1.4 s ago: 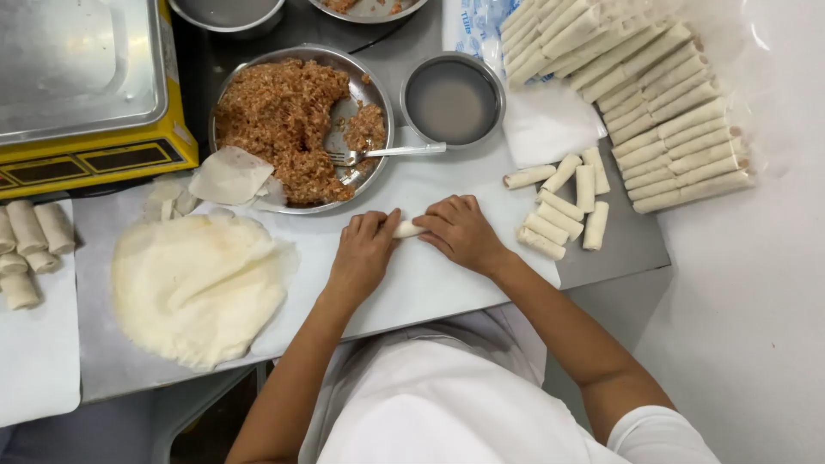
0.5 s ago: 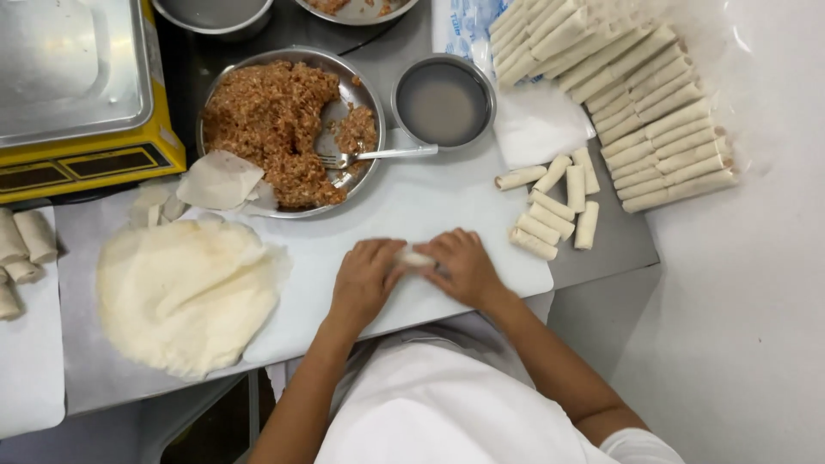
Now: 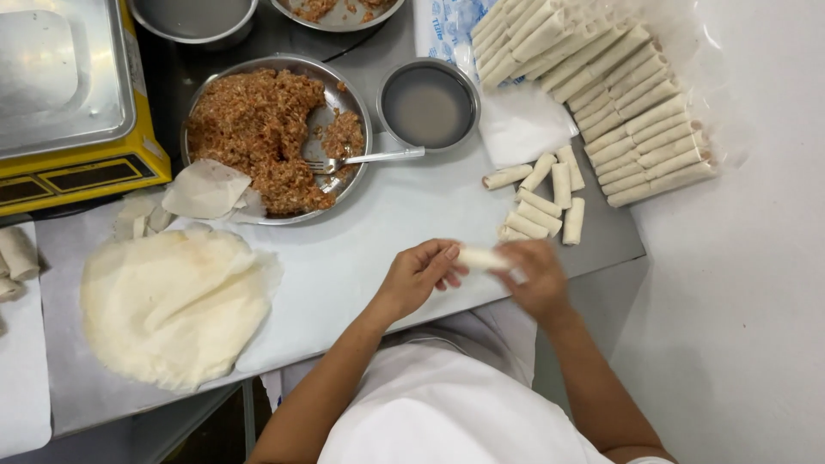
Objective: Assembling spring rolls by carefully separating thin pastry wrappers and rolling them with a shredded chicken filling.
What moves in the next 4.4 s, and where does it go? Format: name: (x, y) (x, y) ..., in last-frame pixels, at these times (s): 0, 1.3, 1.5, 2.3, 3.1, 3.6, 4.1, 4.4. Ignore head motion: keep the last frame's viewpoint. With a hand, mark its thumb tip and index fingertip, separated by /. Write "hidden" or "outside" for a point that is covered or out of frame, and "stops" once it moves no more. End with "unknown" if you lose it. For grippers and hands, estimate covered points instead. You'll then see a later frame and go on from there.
short spring roll: (481, 259) (523, 216) stops
thin pastry wrapper for one spring roll: (178, 305) (386, 277) (387, 274) (378, 276) (391, 272) stops
metal fork: (365, 159) (365, 159) (365, 159) (365, 159) (365, 159) (339, 144) (367, 175) (447, 280)
left hand: (455, 249)/(464, 252) (291, 277)/(306, 237) (349, 292)/(326, 260) (374, 346)/(388, 305) (395, 331)/(404, 320) (407, 337)/(413, 318) (394, 325)/(404, 321) (420, 321)/(425, 305)
right hand: (489, 268)/(498, 251) (433, 242)/(440, 209) (445, 196)/(447, 173) (392, 225)/(393, 200) (383, 183)/(386, 174) (362, 144)/(340, 142) (405, 172)/(383, 166) (469, 266)/(461, 269)

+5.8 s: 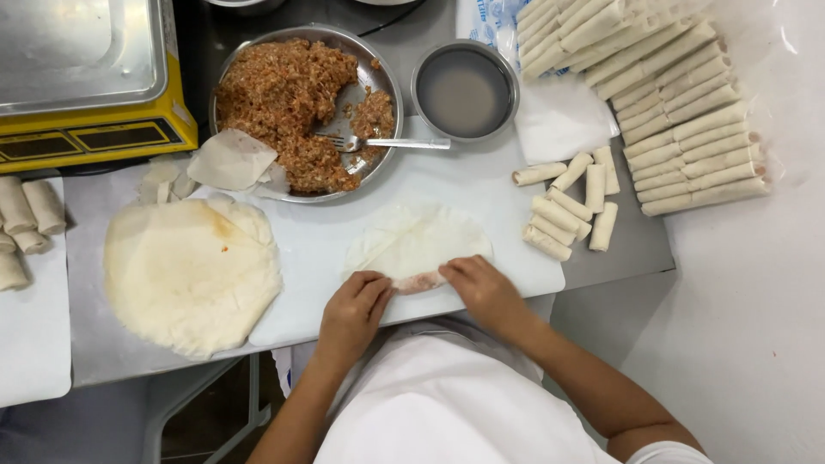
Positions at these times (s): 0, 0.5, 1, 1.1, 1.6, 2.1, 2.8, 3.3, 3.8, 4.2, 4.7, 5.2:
thin pastry wrapper for one spring roll: (418, 255) (432, 253) (415, 248) (416, 248) (413, 263) (409, 266) (411, 255) (409, 253) (415, 254) (409, 255) (417, 227) (530, 232)
left hand: (390, 288)/(389, 281) (418, 301)/(432, 278) (412, 297)/(419, 278) (412, 292)/(412, 265) (407, 310)/(413, 298) (402, 312)/(409, 299) (407, 279)/(403, 266) (402, 278)/(404, 267) (411, 267)/(412, 259) (401, 270)/(405, 255) (399, 244)/(404, 218) (450, 278)/(458, 242)
right hand: (448, 281)/(441, 270) (437, 294)/(430, 276) (418, 312)/(415, 278) (420, 310)/(418, 275) (417, 243)/(421, 191) (433, 248)/(434, 206) (424, 275)/(421, 263) (416, 273)/(413, 271) (416, 275)/(421, 251) (421, 266)/(419, 257) (422, 244)/(419, 211) (533, 244)/(538, 231)

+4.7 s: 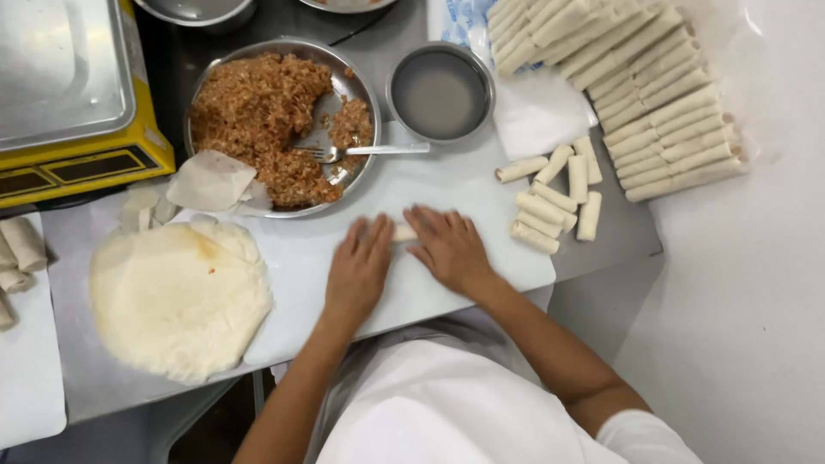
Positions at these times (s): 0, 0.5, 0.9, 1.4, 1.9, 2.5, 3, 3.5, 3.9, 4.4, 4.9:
thin pastry wrapper for one spring roll: (405, 232) (518, 228) (557, 181) stops
stack of round pastry wrappers: (179, 298) (179, 298) (178, 295) (173, 290) (378, 302) (577, 293) (430, 256) (385, 244) (482, 206) (415, 260) (206, 309)
thin pastry wrapper with an orange stain: (182, 294) (182, 294) (180, 291) (176, 285) hidden hidden hidden hidden (334, 327) (263, 295) (277, 299)
left hand: (389, 250)/(391, 223) (442, 279)/(446, 243) (256, 293)/(232, 284) (210, 330)/(212, 302) (362, 313)/(361, 291) (329, 312)/(317, 285) (388, 288)/(383, 267) (391, 292)/(381, 259) (288, 268)/(297, 277) (217, 307)/(161, 278) (241, 295)/(215, 283)
right hand: (412, 247)/(407, 214) (522, 239)/(526, 225) (545, 203)/(548, 181) (356, 325)/(329, 293) (372, 335)/(361, 286) (569, 292)/(684, 279) (462, 274)/(473, 226) (417, 284)/(412, 272) (559, 190)/(545, 184) (461, 237)/(469, 203) (311, 317)/(301, 240)

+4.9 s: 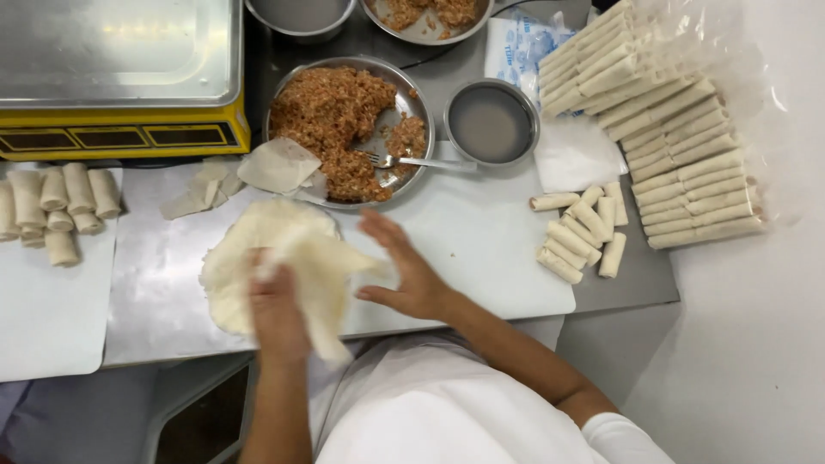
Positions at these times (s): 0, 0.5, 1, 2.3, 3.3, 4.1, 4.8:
thin pastry wrapper with an orange stain: (320, 277) (451, 277) (452, 278) (439, 258) (427, 274) (445, 252) (452, 256)
left hand: (293, 265)/(271, 251) (414, 292)/(408, 279) (415, 289)/(417, 282) (401, 268)/(393, 277) (381, 252)/(390, 251) (452, 334)/(430, 257) (401, 252)/(387, 251)
right hand: (354, 294)/(358, 223) (440, 287)/(446, 268) (433, 283)/(431, 276) (447, 266)/(450, 267) (467, 250)/(461, 255) (466, 249)/(457, 249) (469, 208)/(473, 198)

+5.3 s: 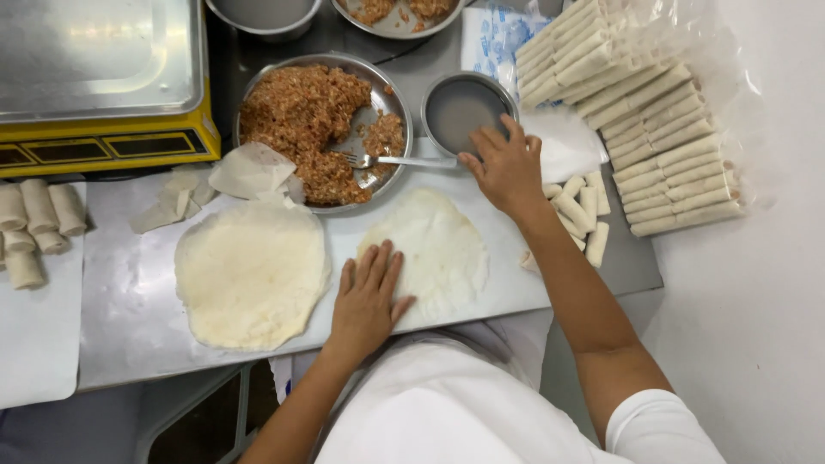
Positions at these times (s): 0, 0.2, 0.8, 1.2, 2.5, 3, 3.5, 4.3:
thin pastry wrapper with an orange stain: (427, 251) (427, 251) (427, 251) (427, 251) (410, 264) (417, 255) (415, 256) (427, 251)
metal fork: (397, 160) (397, 160) (397, 160) (391, 124) (407, 167) (399, 158) stops
left hand: (413, 296)/(400, 255) (418, 317)/(399, 264) (409, 346)/(391, 285) (433, 342)/(442, 315) (411, 293)/(410, 287) (420, 298)/(422, 293) (398, 293)/(398, 287) (410, 303)/(425, 277)
right hand: (460, 153)/(473, 138) (417, 214)/(415, 204) (423, 183)/(423, 171) (423, 127)/(410, 127) (453, 187)/(430, 174) (432, 300)/(425, 286) (445, 287)/(438, 279) (449, 282)/(442, 275)

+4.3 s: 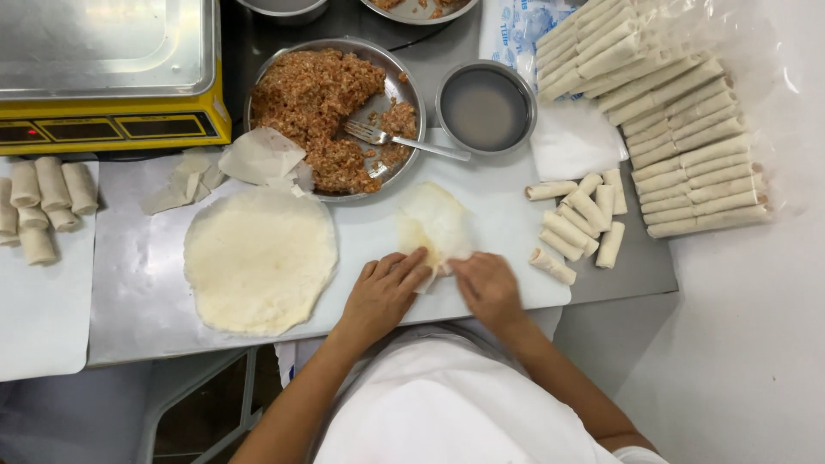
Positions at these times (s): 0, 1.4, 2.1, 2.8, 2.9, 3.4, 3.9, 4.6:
thin pastry wrapper with an orange stain: (432, 238) (421, 254) (420, 247) (421, 250) (422, 250) (420, 246) (423, 250) (429, 239)
left hand: (413, 291)/(430, 266) (410, 298)/(414, 280) (408, 276)/(414, 266) (417, 270)/(420, 258) (416, 266)/(417, 253) (407, 263)/(408, 252) (409, 257)/(407, 257) (427, 264)/(424, 233)
right hand: (453, 272)/(446, 264) (436, 292)/(438, 262) (426, 271)/(421, 264) (426, 273)/(424, 259) (427, 269)/(425, 253) (424, 266)/(417, 252) (427, 265)/(425, 255) (433, 255)/(429, 228)

